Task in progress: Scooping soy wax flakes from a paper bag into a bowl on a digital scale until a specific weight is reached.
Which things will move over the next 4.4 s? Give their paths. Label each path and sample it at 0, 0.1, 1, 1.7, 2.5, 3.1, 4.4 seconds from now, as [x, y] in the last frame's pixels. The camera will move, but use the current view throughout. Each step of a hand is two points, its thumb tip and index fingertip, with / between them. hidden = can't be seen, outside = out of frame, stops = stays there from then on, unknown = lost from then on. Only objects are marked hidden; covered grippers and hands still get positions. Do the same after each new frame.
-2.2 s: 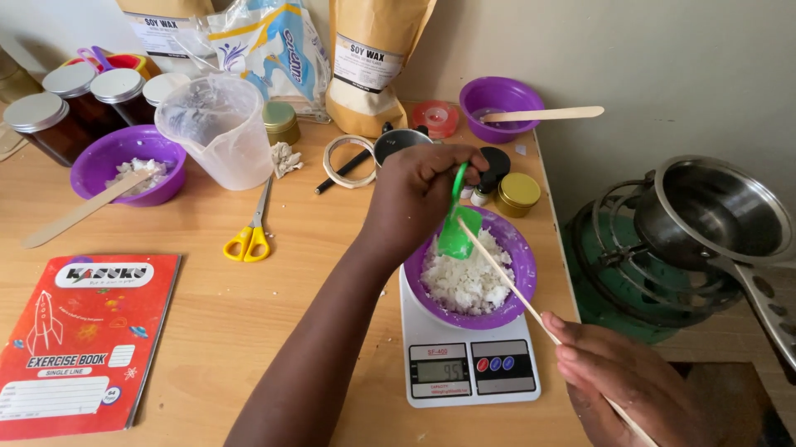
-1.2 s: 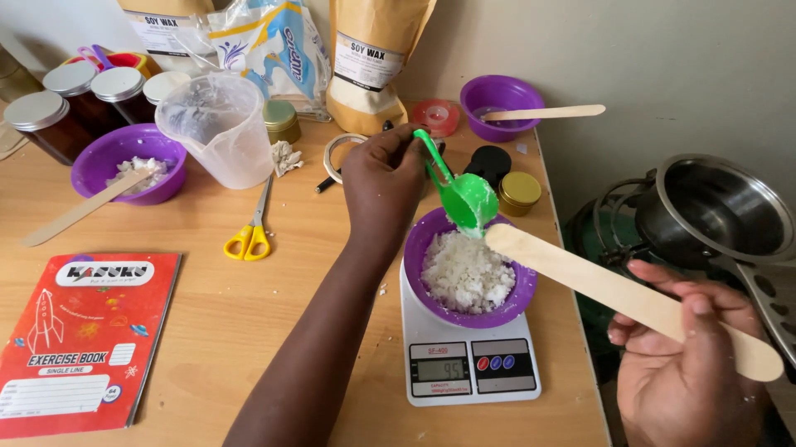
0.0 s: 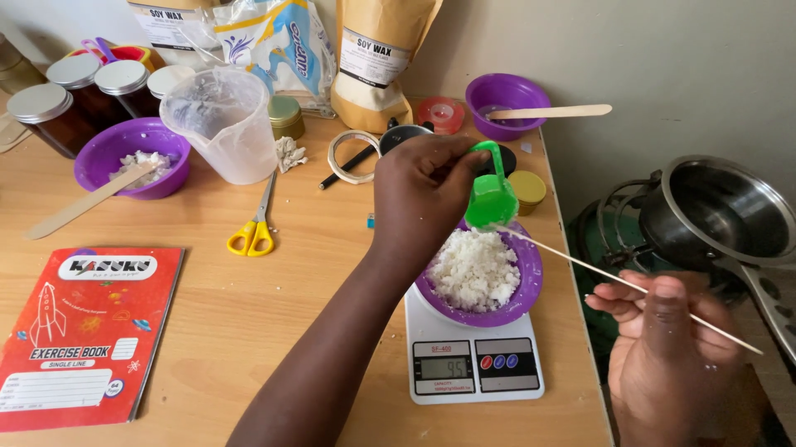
green plastic measuring scoop: [490, 195] [491, 194] [499, 201] [493, 197] [475, 190] stops
flat wooden stirring stick: [628, 286] [627, 287] [612, 274] [608, 260] [650, 282] stops
left hand: [480, 156]/[487, 152] [481, 155]/[487, 150] [492, 171]/[500, 170] [478, 161]/[489, 160] [452, 143]/[451, 131] [453, 145]/[461, 151] [451, 146]/[454, 134]
right hand: [668, 285]/[636, 284] [667, 286]/[633, 285] [616, 261]/[601, 263] [634, 248]/[620, 250] [700, 270]/[655, 281] [684, 270]/[652, 278] [703, 273]/[665, 284]

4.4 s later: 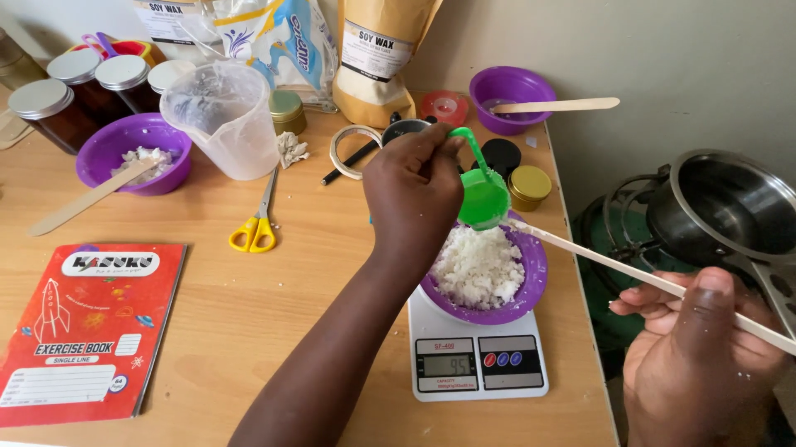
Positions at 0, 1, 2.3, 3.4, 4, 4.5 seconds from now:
green plastic measuring scoop: [480, 187] [496, 201] [442, 163] [472, 190] [458, 172] [475, 200]
flat wooden stirring stick: [653, 281] [652, 290] [653, 306] [583, 299] [620, 317] [656, 268]
left hand: [454, 142]/[457, 130] [467, 158]/[460, 188] [411, 107]/[411, 98] [440, 143]/[445, 159] [410, 120]/[424, 137] [460, 145]/[463, 156]
right hand: [713, 273]/[673, 284] [694, 277]/[662, 285] [693, 287]/[642, 303] [608, 337]/[600, 330] [653, 343]/[638, 344] [737, 284]/[689, 288]

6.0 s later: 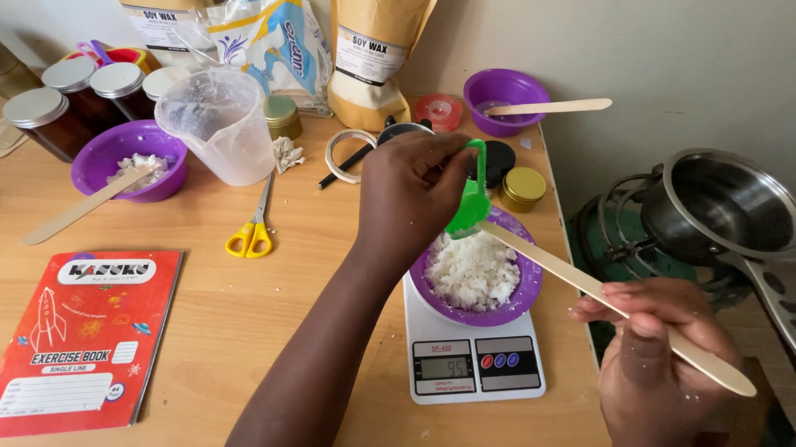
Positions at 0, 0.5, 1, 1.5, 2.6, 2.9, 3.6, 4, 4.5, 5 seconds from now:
green plastic measuring scoop: [471, 201] [475, 199] [479, 199] [484, 194] [461, 188] [451, 174] [498, 153] [489, 197] [446, 145] [284, 79]
flat wooden stirring stick: [609, 300] [610, 287] [604, 283] [598, 258] [605, 319] [641, 286] [644, 303] [647, 292] [586, 307] [602, 298]
left hand: [471, 152]/[473, 146] [473, 151]/[476, 156] [474, 151]/[454, 184] [476, 153]/[477, 162] [420, 138]/[437, 146] [410, 122]/[423, 131] [497, 161]/[493, 162] [471, 140]/[474, 148] [418, 112]/[412, 100] [191, 76]/[197, 75]
right hand: [646, 309]/[616, 308] [639, 286]/[614, 283] [625, 276]/[605, 281] [659, 247]/[620, 259] [645, 356]/[626, 344] [725, 301]/[669, 274] [700, 308]/[681, 301] [698, 308]/[679, 292] [619, 312]/[598, 300] [639, 322]/[612, 295]

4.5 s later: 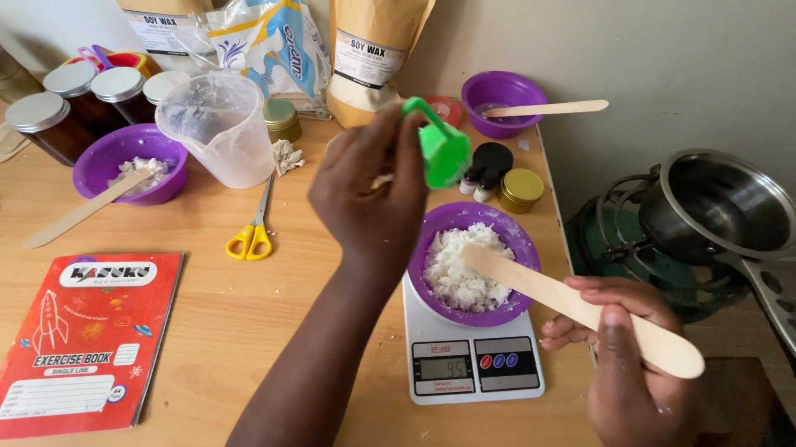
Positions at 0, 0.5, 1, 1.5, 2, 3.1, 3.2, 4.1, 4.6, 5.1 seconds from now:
green plastic measuring scoop: [440, 149] [285, 82] [219, 67] [396, 140] [405, 147] [411, 139] stops
flat wooden stirring stick: [581, 309] [595, 300] [585, 299] [575, 294] [568, 293] [558, 295] [571, 287] [610, 279] [634, 267] [629, 284]
brown paper soy wax bag: [369, 55] [369, 55] [369, 55] [369, 55] [369, 55] [369, 55] [369, 55] [364, 22] outside [300, 192]
left hand: [412, 116]/[406, 105] [188, 82]/[194, 81] [138, 88]/[154, 96] [350, 118]/[351, 132] [358, 129]/[359, 140] [356, 117]/[347, 135] [344, 108]/[329, 134] [386, 42]/[347, 25] outside [300, 235]/[219, 204]
right hand: [613, 314]/[592, 301] [632, 323]/[606, 297] [643, 312]/[617, 299] [643, 287]/[617, 281] [629, 285]/[608, 279] [618, 286]/[596, 281] [631, 284]/[610, 275] [668, 276]/[645, 265] [755, 290]/[691, 267] [781, 338]/[732, 286]

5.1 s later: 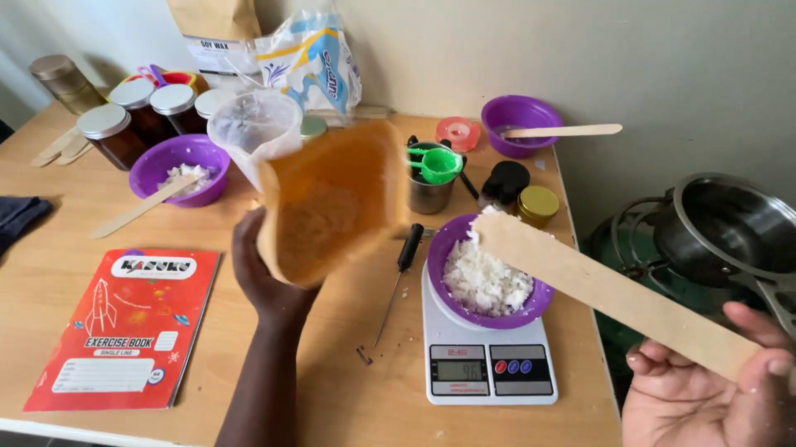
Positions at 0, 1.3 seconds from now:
flat wooden stirring stick: [634, 304] [416, 236]
brown paper soy wax bag: [326, 209] [351, 236]
left hand: [329, 247]/[261, 215] [346, 252]/[308, 238]
right hand: [774, 356]/[732, 310] [433, 231]/[421, 233]

